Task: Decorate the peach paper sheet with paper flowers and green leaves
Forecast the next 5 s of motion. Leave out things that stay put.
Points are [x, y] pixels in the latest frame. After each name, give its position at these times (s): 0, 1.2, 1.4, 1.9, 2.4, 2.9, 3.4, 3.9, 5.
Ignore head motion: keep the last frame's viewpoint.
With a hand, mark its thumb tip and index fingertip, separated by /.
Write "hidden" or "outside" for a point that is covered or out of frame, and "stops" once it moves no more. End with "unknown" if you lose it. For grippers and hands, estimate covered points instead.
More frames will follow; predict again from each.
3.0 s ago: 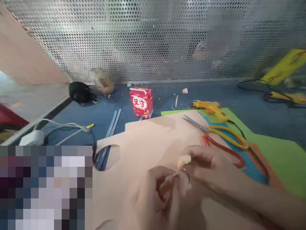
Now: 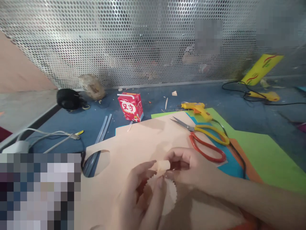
peach paper strip: [163, 166] [162, 165] [161, 165] [160, 163] [168, 163] [165, 161] [159, 165] [166, 170] [168, 158]
scalloped peach paper circle: [164, 194] [161, 186] [161, 186] [159, 182] [162, 176] [160, 174] [158, 175] [168, 170] [159, 172]
left hand: [161, 176]/[153, 165] [162, 173]/[150, 162] [161, 173]/[150, 164] [162, 171]/[149, 160] [163, 173]/[148, 161] [163, 175]/[150, 162] [162, 174]/[149, 162] [155, 189]/[167, 183] [166, 176]/[159, 174]
right hand: [161, 180]/[164, 169] [162, 173]/[170, 173] [163, 174]/[172, 173] [162, 172]/[166, 169] [163, 174]/[166, 164] [163, 178]/[165, 164] [164, 173]/[162, 167] [175, 176]/[172, 184] [168, 175]/[167, 165]

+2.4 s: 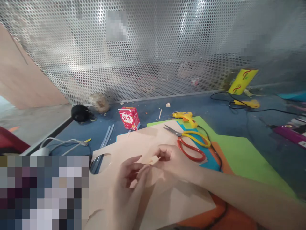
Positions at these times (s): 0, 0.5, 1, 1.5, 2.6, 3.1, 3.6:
peach paper strip: [153, 160] [151, 159] [147, 162] [150, 164] [154, 156] [143, 157] [136, 155]
scalloped peach paper circle: [153, 175] [151, 173] [149, 175] [157, 169] [151, 172] [148, 169] [148, 169]
left hand: [149, 167]/[139, 159] [148, 168]/[141, 161] [147, 167]/[141, 161] [144, 180]/[150, 173] [151, 169]/[148, 170] [146, 163]/[142, 170] [139, 163]/[136, 163]
right hand: [148, 167]/[153, 161] [148, 170]/[152, 161] [150, 168]/[150, 164] [155, 167]/[152, 171] [151, 167]/[153, 162] [161, 138]/[161, 139] [186, 114]/[187, 114]

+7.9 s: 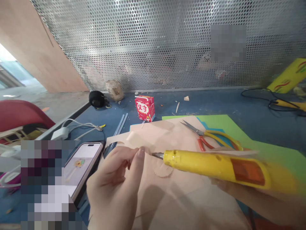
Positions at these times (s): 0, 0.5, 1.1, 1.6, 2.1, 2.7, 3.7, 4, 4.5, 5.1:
peach paper strip: [139, 142] [137, 142] [136, 138] [116, 140] [122, 144] [128, 148] [132, 147] [136, 139] [147, 134] [149, 135]
scalloped peach paper circle: [163, 166] [163, 166] [163, 166] [163, 166] [163, 166] [163, 166] [169, 152] [173, 160] [176, 169] [173, 164]
yellow hot glue gun: hidden hidden [206, 144] [220, 108] [227, 110] [235, 118] stops
left hand: [144, 149]/[147, 156] [142, 150]/[144, 154] [138, 146]/[138, 151] [122, 148]/[119, 149] unknown

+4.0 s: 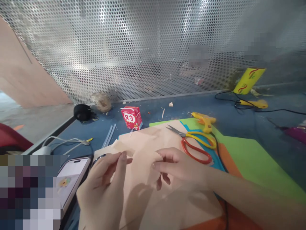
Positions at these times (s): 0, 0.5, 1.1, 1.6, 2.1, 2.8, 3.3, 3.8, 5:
peach paper strip: [121, 149] [132, 143] [133, 144] [134, 146] [136, 148] [133, 152] [136, 150] [139, 153] [144, 153]
scalloped peach paper circle: [151, 163] [148, 170] [150, 166] [150, 166] [151, 165] [150, 167] [152, 167] stops
left hand: [126, 153]/[127, 156] [135, 151]/[134, 154] [138, 154]/[136, 154] [138, 155]/[137, 157] [139, 157]/[140, 160] [139, 160]/[137, 162] [147, 162]/[140, 162] [147, 164]/[147, 165] [145, 164]/[148, 161]
right hand: [151, 168]/[152, 172] [150, 169]/[168, 172] [149, 163]/[164, 172] [149, 163]/[162, 172] [151, 160]/[164, 171] [150, 162]/[163, 173] [151, 163]/[165, 174] [155, 160]/[158, 164] [157, 159]/[154, 158]

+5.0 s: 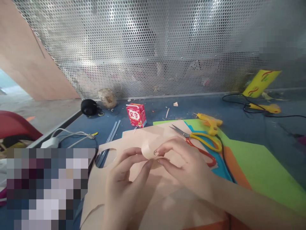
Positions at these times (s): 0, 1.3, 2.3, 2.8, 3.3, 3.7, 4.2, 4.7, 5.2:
peach paper strip: [148, 150] [149, 154] [151, 157] [153, 157] [152, 155] [152, 155] [151, 156] stops
scalloped peach paper circle: [157, 166] [163, 173] [165, 175] [161, 173] [162, 176] [162, 177] stops
left hand: [149, 161]/[151, 158] [152, 165]/[133, 164] [154, 164]/[143, 162] [152, 164]/[145, 158] stops
right hand: [161, 156]/[158, 155] [162, 152]/[155, 145] [158, 156]/[157, 164] [157, 163]/[152, 162] stops

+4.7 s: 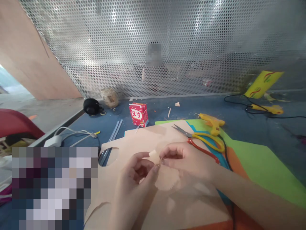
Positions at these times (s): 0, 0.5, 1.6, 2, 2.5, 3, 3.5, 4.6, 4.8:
peach paper strip: [154, 157] [154, 156] [159, 151] [159, 152] [160, 156] [155, 151] [153, 152] [153, 153] [154, 154]
scalloped peach paper circle: [166, 177] [165, 177] [170, 171] [171, 172] [169, 172] [165, 165] [165, 168] [163, 170] [164, 171]
scissors with red and yellow handles: [197, 140] [197, 140] [197, 140] [197, 140] [197, 140] [195, 139] [195, 135] [195, 168] [195, 170]
left hand: [156, 163]/[149, 155] [156, 163]/[148, 155] [163, 171]/[153, 144] [162, 162]/[144, 137] [158, 160]/[153, 155] [156, 156]/[154, 158] [154, 157]/[151, 151] [152, 157]/[153, 158] [154, 157]/[155, 160]
right hand: [160, 163]/[159, 162] [160, 163]/[157, 161] [161, 155]/[158, 146] [160, 159]/[157, 149] [159, 157]/[164, 157] [192, 140]/[191, 138] [192, 140]/[199, 140] [198, 190]/[204, 177] [198, 197]/[198, 176]

